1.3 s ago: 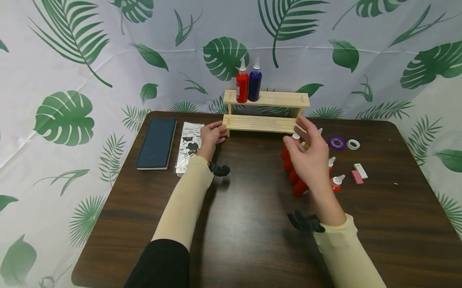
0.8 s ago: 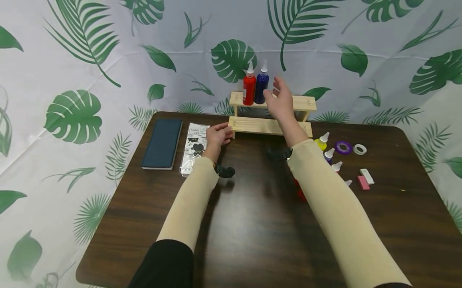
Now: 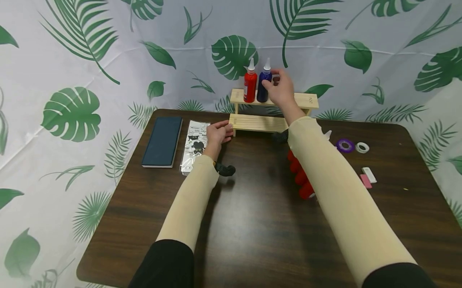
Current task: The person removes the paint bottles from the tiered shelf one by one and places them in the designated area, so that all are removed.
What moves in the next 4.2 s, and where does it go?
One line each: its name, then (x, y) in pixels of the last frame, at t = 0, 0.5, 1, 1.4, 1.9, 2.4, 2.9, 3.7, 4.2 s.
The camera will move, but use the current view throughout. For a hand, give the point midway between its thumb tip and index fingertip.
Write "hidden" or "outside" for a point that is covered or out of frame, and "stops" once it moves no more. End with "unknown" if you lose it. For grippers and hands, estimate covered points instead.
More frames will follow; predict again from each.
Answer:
blue paint bottle: (264, 85) (269, 91) (280, 134) (280, 153) (282, 158) stops
right hand: (269, 75) (275, 79) (284, 126) (283, 146) (285, 150) (288, 148) (291, 118) (258, 75) (249, 79)

